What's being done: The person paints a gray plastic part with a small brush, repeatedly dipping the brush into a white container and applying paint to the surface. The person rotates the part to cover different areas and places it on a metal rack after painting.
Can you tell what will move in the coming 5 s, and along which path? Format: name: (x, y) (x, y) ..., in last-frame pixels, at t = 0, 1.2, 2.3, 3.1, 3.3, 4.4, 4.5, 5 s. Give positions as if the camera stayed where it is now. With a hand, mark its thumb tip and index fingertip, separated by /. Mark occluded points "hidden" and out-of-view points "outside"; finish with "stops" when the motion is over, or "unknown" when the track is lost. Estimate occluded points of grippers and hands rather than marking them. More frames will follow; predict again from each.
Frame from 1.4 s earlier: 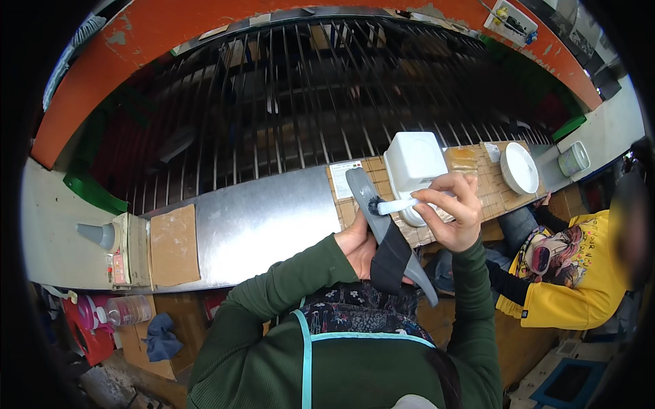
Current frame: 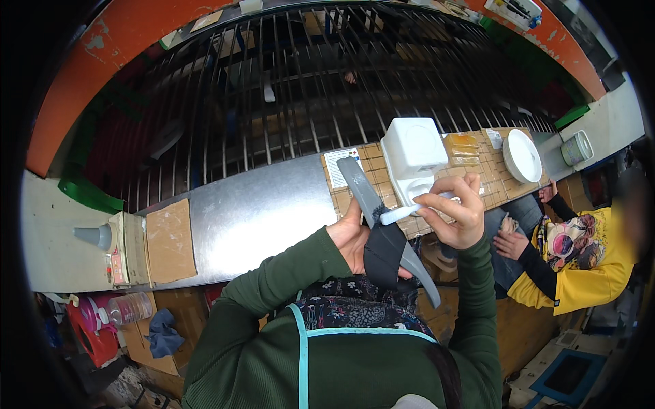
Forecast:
gray sandal with black strap: (387, 235) (363, 191) (330, 172) (365, 182) (377, 175) (384, 192) stops
small white brush with dark bristles: (414, 210) (479, 221) (451, 209) (435, 211) (419, 209) (434, 180) (441, 178) (436, 182)
left hand: (353, 181)/(407, 221) (305, 150)/(368, 165) (306, 180)/(302, 158) (349, 184)/(345, 169) (364, 193)/(357, 174) (374, 219)/(365, 198) stops
right hand: (422, 212)/(421, 199) (460, 234)/(457, 199) (449, 209)/(450, 208) (435, 216)/(435, 211) (424, 218)/(429, 206) (438, 191)/(445, 177) stops

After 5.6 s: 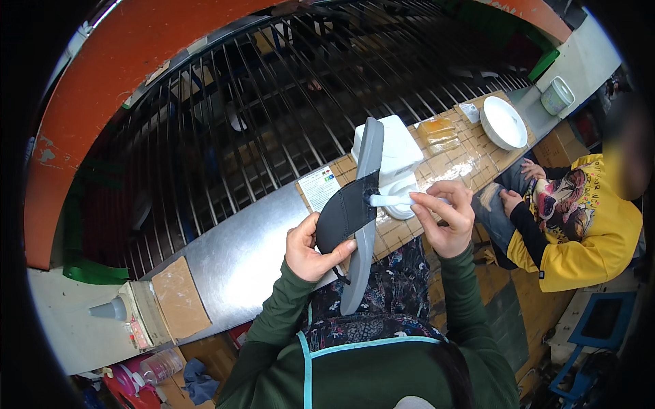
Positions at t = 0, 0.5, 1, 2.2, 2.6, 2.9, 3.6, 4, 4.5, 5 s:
gray sandal with black strap: (358, 213) (354, 208) (354, 203) (358, 203) (358, 202) (363, 203) (359, 207) (351, 201) (340, 193) (329, 181)
small white brush with dark bristles: (407, 200) (401, 208) (403, 212) (405, 208) (408, 202) (418, 180) (400, 198) (394, 215) (395, 212) (385, 227)
left hand: (353, 244)/(342, 222) (347, 238)/(337, 218) (347, 234)/(334, 212) (349, 233)/(338, 212) (348, 235)/(338, 209) (352, 239)/(342, 213) (339, 241)/(336, 186) (334, 225)/(328, 180) (328, 213)/(315, 178) (339, 219)/(315, 195)
right hand: (414, 208)/(415, 193) (411, 214)/(411, 200) (411, 215)/(411, 200) (416, 213)/(414, 199) (419, 209)/(420, 194) (427, 190)/(432, 175) (408, 204)/(408, 192) (400, 221)/(397, 210) (402, 220)/(402, 208) (392, 236)/(390, 225)

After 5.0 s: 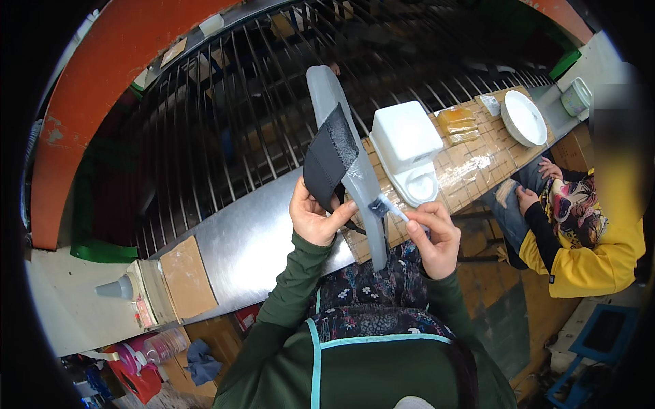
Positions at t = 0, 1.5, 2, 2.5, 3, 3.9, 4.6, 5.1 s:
gray sandal with black strap: (345, 164) (354, 170) (348, 161) (341, 159) (328, 154) (344, 145) (344, 139) (338, 134)
small white brush with dark bristles: (400, 215) (409, 205) (408, 209) (406, 214) (404, 215) (410, 174) (394, 147) (384, 133)
left hand: (354, 203)/(329, 177) (358, 212)/(338, 175) (356, 197)/(334, 165) (348, 188)/(328, 160) (336, 169)/(316, 154) (336, 129)/(333, 129) (330, 121)/(337, 130) (320, 117)/(328, 124)
right hand: (407, 224)/(406, 212) (418, 213)/(420, 196) (417, 218)/(419, 202) (414, 222)/(417, 206) (413, 223)/(415, 210) (420, 183)/(421, 169) (407, 152)/(400, 139) (396, 137)/(386, 125)

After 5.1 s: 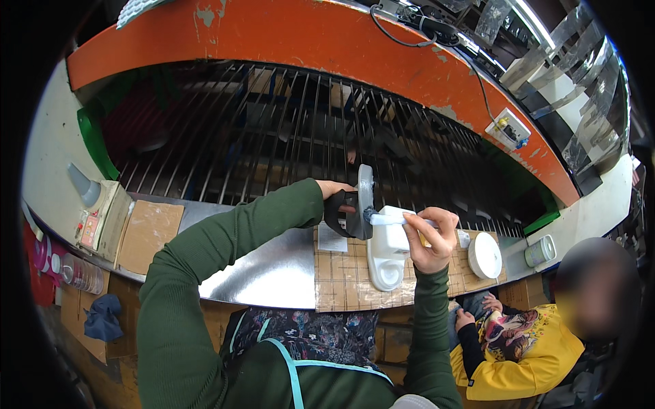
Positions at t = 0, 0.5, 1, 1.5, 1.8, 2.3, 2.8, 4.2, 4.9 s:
gray sandal with black strap: (356, 207) (327, 197) (326, 210) (334, 217) (345, 237) (337, 214) (347, 220) (294, 199) (322, 215)
small white brush with dark bristles: (400, 219) (368, 238) (338, 264) (344, 275) (390, 218) (389, 287) (386, 242) (359, 279) (344, 246)
left hand: (352, 187)/(352, 196) (327, 194)/(338, 181) (312, 209)/(321, 193) (316, 216)/(324, 196) (324, 243)/(334, 215) (333, 236)/(323, 214) (339, 256)/(330, 231) (271, 194)/(283, 192) (302, 221)/(313, 199)
right hand: (404, 225)/(407, 214) (376, 245)/(377, 233) (344, 272)/(352, 257) (349, 282)/(357, 268) (386, 235)/(394, 224) (381, 293)/(374, 287) (348, 253)/(380, 231) (362, 289)/(365, 284) (343, 255)/(354, 243)

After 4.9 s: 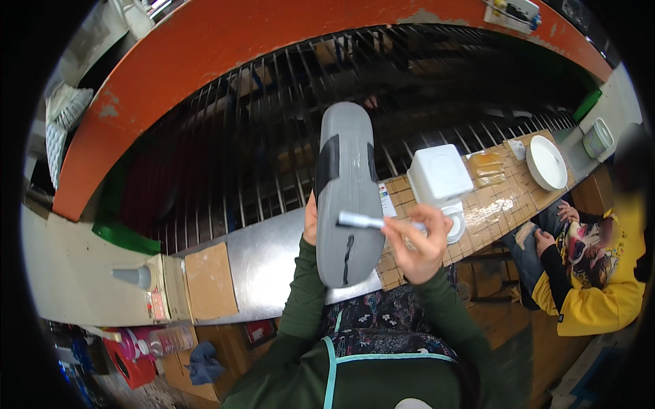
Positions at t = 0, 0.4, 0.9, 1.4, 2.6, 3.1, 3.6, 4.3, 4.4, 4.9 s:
gray sandal with black strap: (348, 194) (315, 196) (242, 150) (262, 149) hidden hidden (248, 157) stops
gray sandal with black strap: hidden hidden hidden hidden (389, 85) (312, 163) (354, 222) (367, 220) (365, 217) (332, 199)
small white brush with dark bristles: (379, 223) (383, 224) (509, 222) (502, 218) (502, 221) (498, 217) (442, 261) (456, 260) (455, 257) (446, 234)
left hand: (329, 211)/(334, 179) (328, 240)/(327, 209) (252, 151)/(255, 152) (260, 159)/(264, 160) (369, 80)/(357, 80) (268, 147)/(269, 137) (306, 215)/(310, 199) (324, 213)/(320, 190) (321, 211)/(317, 188) (306, 225)/(286, 197)
right hand: (383, 232)/(388, 216) (399, 225)/(401, 215) (513, 225)/(511, 217) (506, 223)/(504, 216) (503, 227)/(501, 216) (500, 219)/(492, 222) (420, 272)/(434, 274) (421, 277)/(440, 279) (419, 275)/(438, 277) (413, 252)/(430, 255)

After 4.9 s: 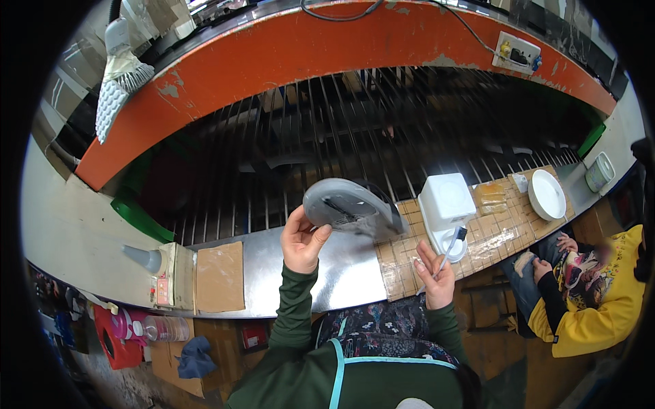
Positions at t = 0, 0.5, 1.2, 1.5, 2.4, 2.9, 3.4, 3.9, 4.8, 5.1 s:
gray sandal with black strap: (353, 209) (349, 197) (374, 214) (390, 197) (374, 220) (369, 204) (408, 235) (389, 220) (370, 223) (369, 221)
small white brush with dark bristles: (449, 252) (433, 239) (424, 177) (435, 169) (440, 235) (391, 258) (489, 236) (459, 274) (476, 260) (474, 253)
left hand: (328, 229)/(313, 202) (337, 218)/(329, 199) (372, 212)/(352, 171) (384, 228)/(377, 205) (361, 250)/(355, 211) (360, 224)/(355, 201) (387, 274)/(388, 226) (385, 251)/(381, 232) (370, 232)/(358, 226) (372, 238)/(363, 214)
right hand: (418, 266)/(434, 270) (401, 258)/(418, 257) (386, 203)/(405, 191) (382, 211)/(409, 189) (382, 268)/(415, 237) (367, 259)/(387, 247) (405, 279)/(451, 243) (414, 301)/(441, 274) (477, 262)/(479, 260) (473, 255)/(474, 252)

